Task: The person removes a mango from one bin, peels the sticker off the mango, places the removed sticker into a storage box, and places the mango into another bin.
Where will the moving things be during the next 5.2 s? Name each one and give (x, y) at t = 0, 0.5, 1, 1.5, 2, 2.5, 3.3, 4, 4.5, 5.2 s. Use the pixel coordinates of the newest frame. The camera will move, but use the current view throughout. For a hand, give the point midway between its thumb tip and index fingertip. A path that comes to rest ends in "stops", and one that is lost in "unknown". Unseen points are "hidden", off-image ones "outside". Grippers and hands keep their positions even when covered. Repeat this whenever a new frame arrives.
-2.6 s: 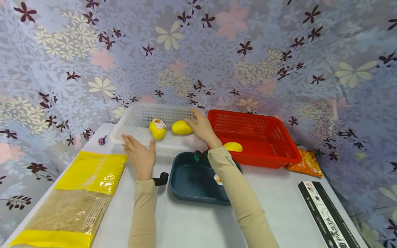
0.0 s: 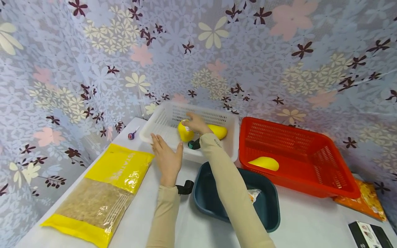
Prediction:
yellow mango: (185, 131) (185, 130) (180, 132) (186, 125) (195, 123) (203, 128) (230, 143) (238, 177) (235, 205) outside
white printed fruit sticker: (187, 126) (184, 127) (181, 129) (187, 121) (196, 120) (204, 124) (233, 141) (242, 175) (238, 202) (238, 247)
right hand: (189, 118) (187, 124) (188, 132) (193, 129) (202, 126) (210, 131) (239, 145) (247, 179) (245, 205) outside

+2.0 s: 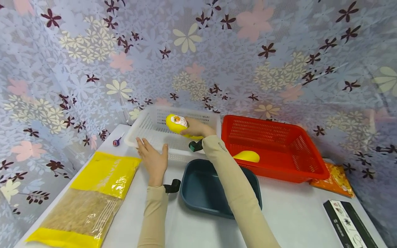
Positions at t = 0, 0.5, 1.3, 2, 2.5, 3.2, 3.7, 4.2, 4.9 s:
yellow mango: (177, 124) (185, 128) (211, 140) (220, 171) (219, 197) (221, 240) (221, 246) stops
white printed fruit sticker: (179, 121) (186, 124) (214, 138) (223, 168) (221, 194) (223, 236) (223, 243) (228, 246) (229, 244)
right hand: (185, 127) (192, 130) (218, 141) (226, 171) (225, 195) (227, 236) (228, 242) stops

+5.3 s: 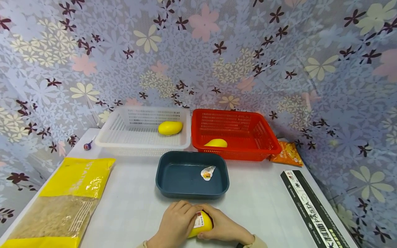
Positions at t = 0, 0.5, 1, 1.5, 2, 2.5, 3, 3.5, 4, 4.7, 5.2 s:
white printed fruit sticker: (198, 220) (196, 220) (197, 221) (194, 220) (193, 219) (186, 211) (186, 196) (196, 174) (199, 172) (196, 177) (195, 173)
left hand: (203, 210) (203, 208) (207, 213) (204, 211) (204, 217) (197, 201) (193, 186) (201, 167) (205, 165) (206, 171) (205, 173)

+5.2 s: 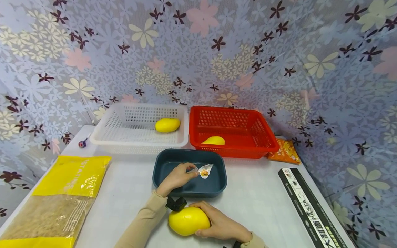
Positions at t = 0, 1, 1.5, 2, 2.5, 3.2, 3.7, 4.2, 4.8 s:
yellow mango: (189, 220) (189, 221) (190, 222) (196, 218) (199, 219) (199, 220) (201, 218) (217, 192) (231, 157)
left hand: (203, 171) (201, 161) (200, 154) (198, 152) (202, 150) (210, 140) (210, 137) (207, 136) (207, 136)
right hand: (196, 216) (196, 217) (197, 218) (204, 214) (206, 214) (207, 214) (210, 212) (225, 190) (237, 157)

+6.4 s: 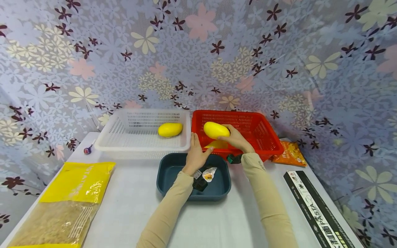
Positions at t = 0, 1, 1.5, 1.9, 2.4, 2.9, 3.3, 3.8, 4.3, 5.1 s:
left hand: (209, 140) (209, 140) (209, 140) (208, 140) (206, 145) (190, 147) (174, 144) (167, 144) (163, 134) (171, 125)
right hand: (225, 132) (222, 131) (225, 131) (224, 134) (217, 136) (197, 147) (191, 144) (185, 136) stops

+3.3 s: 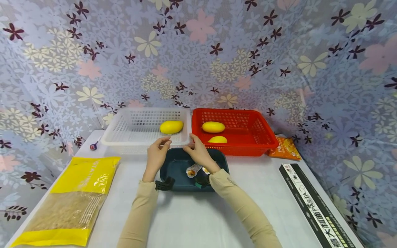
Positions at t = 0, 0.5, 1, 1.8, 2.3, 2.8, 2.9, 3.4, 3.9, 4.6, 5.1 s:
yellow mango: (171, 127) (171, 127) (171, 127) (171, 127) (171, 126) (172, 126) (171, 126) (173, 127) (174, 131) (173, 124) (175, 118)
left hand: (176, 139) (169, 140) (165, 130) (173, 122) (178, 119) (179, 119) (178, 118) (180, 121) (182, 129) (182, 119) (182, 112)
right hand: (192, 139) (186, 133) stops

